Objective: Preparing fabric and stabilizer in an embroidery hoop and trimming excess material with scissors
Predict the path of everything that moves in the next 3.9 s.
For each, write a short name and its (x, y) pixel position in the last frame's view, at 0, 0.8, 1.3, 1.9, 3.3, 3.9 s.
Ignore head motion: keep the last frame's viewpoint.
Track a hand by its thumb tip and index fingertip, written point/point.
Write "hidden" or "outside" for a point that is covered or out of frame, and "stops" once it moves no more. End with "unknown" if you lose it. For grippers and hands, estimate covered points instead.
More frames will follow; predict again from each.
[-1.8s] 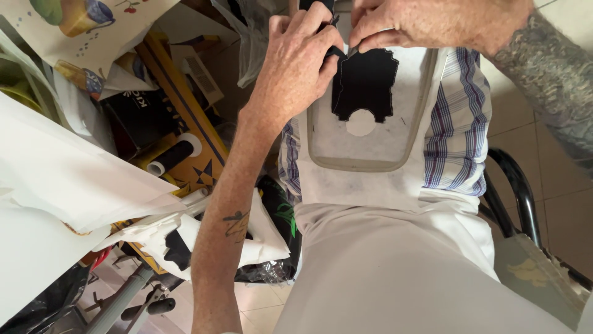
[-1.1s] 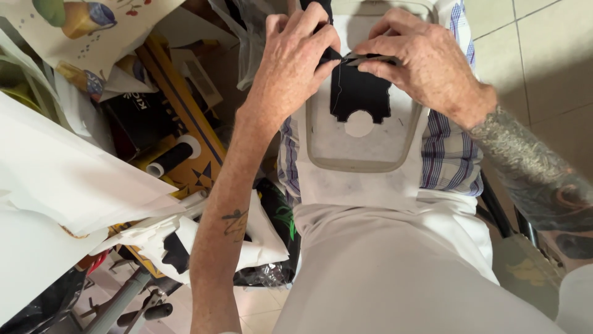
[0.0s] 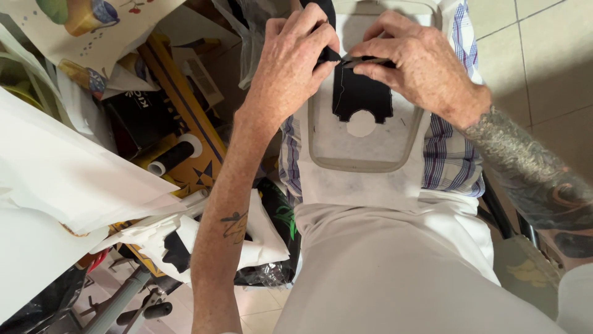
metal thread snips: (369, 61) (362, 64) (366, 64) (377, 40) (425, 28) (319, 46)
large black fabric offcut: (323, 20) (324, 20) (324, 23) (314, 32) (299, 147) (264, 171)
left hand: (336, 61)/(332, 49) (338, 61)/(332, 50) (332, 57)/(327, 48) (301, 52)/(322, 12) (268, 121)/(146, 22) (255, 153)/(241, 134)
right hand: (355, 72)/(353, 52) (351, 70)/(351, 56) (349, 78)/(348, 57) (335, 79)/(344, 9) (344, 81)/(337, 44) (255, 109)/(270, 90)

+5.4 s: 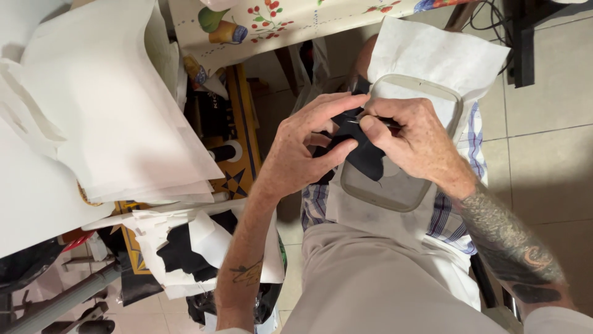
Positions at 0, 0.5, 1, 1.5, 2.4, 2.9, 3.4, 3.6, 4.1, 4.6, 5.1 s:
metal thread snips: (382, 122) (361, 168) (403, 206) (332, 198) (484, 146) (501, 85) (472, 127) (458, 133) (448, 131) (440, 129) (438, 129)
large black fabric offcut: (354, 144) (334, 148) (345, 185) (282, 212) (235, 226) stops
left hand: (354, 141)/(362, 101) (316, 126)/(305, 85) (306, 75)/(308, 42) (249, 255)/(245, 235) (231, 216)/(209, 203) (351, 141)/(355, 125) (377, 103)/(402, 80) (403, 123)/(416, 112) (412, 122)/(412, 120) (416, 121)/(413, 121) (417, 119)/(413, 122)
right hand: (364, 117)/(390, 138) (334, 176)/(351, 170) (370, 221)/(382, 213) (300, 229)/(277, 179) (473, 159)/(455, 144) (473, 91)/(480, 84) (465, 135)/(460, 112) (447, 141)/(450, 121) (437, 136)/(443, 117) (428, 131)/(431, 117) (424, 129)/(428, 118)

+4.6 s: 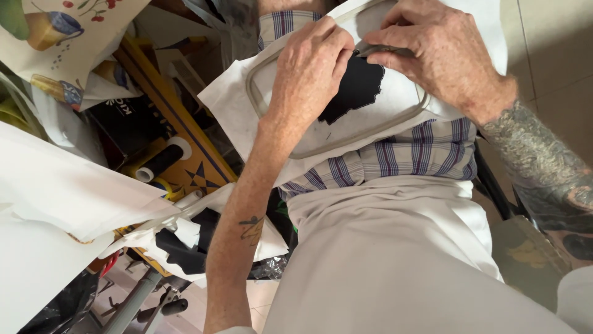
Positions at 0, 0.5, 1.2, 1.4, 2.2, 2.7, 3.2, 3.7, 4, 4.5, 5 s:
metal thread snips: (384, 50) (381, 50) (381, 51) (384, 48) (380, 53) (381, 54) (376, 55) (378, 54) (372, 57) stops
right hand: (367, 60)/(367, 36) (361, 59)/(363, 39) (361, 60)/(363, 36) (368, 61)/(369, 33) (356, 61)/(357, 39) (363, 64)/(363, 38) (352, 65)/(349, 42) (359, 68)/(359, 40) (351, 67)/(349, 45) (350, 66)/(348, 46) (353, 72)/(352, 46)

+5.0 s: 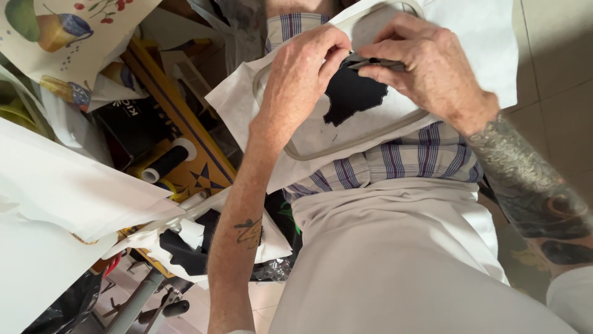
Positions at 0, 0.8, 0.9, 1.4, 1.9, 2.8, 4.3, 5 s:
metal thread snips: (375, 63) (369, 56) (366, 53) (356, 57) (366, 59) (368, 74) (364, 78) (355, 69)
left hand: (346, 51)/(342, 56) (338, 54)/(333, 58) (337, 55)/(335, 58) (338, 55)/(335, 58) (335, 54)/(333, 59) (336, 53)/(334, 58) (329, 53)/(328, 52) (328, 54)/(326, 56)
right hand: (359, 77)/(358, 50) (359, 73)/(352, 46) (357, 69)/(339, 45) (351, 70)/(344, 56) (357, 77)/(349, 49) (352, 85)/(359, 59) (345, 80)/(350, 66) (336, 78)/(336, 60)

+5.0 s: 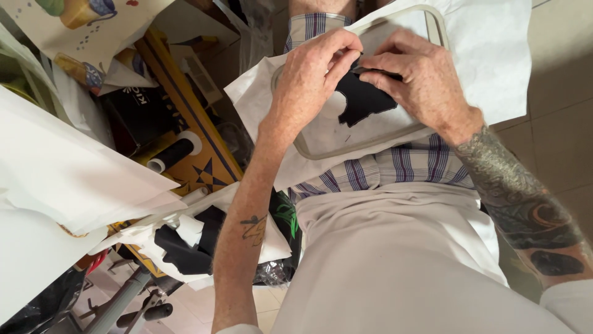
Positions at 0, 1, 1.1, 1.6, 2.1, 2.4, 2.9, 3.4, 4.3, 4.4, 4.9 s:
metal thread snips: (378, 71) (376, 79) (376, 78) (368, 78) (371, 78) (364, 78) (363, 79) (360, 79) (398, 94) (394, 98) (477, 68)
thin black fabric strip: (356, 61) (352, 62) (349, 60) (347, 61) (346, 60) (345, 60) (344, 60) (341, 57) hidden hidden hidden
left hand: (357, 54)/(356, 55) (356, 50)/(353, 50) (353, 49)/(350, 49) (350, 49)/(349, 51) (348, 48)/(348, 52) (346, 46)/(346, 52) (343, 47)/(346, 51) (341, 44)/(343, 46) (211, 17)/(216, 10) (212, 8)/(218, 3) (231, 9)/outside
right hand: (359, 78)/(360, 61) (356, 85)/(359, 65) (358, 88)/(361, 61) (351, 83)/(355, 66) (355, 89)/(358, 64) (349, 85)/(351, 63) (347, 84)/(350, 63) (345, 85)/(348, 62) (385, 110)/(385, 78) (384, 119)/(384, 86) (460, 84)/(469, 55)

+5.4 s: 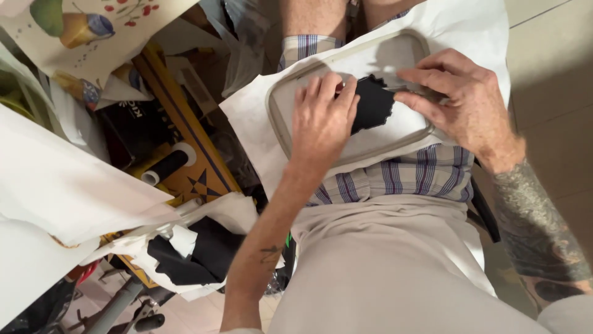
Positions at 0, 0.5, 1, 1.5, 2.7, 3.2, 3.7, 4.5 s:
embroidery hoop with white stabilizer and black appliqué: (355, 100) (355, 100) (355, 100) (355, 100) (355, 100) (355, 100) (355, 100) (563, 60)
metal thread snips: (424, 92) (447, 98) (433, 97) (426, 94) outside hidden hidden hidden
left hand: (355, 97)/(351, 81) (357, 96)/(356, 73) (366, 72)/(362, 70) (223, 51)/(230, 59) (218, 27)/(202, 18) (175, 76)/(169, 62) (356, 177)/(376, 176) outside
right hand: (398, 100)/(398, 72) (424, 108)/(427, 78) (413, 109)/(416, 79) (417, 109)/(418, 81) outside unknown

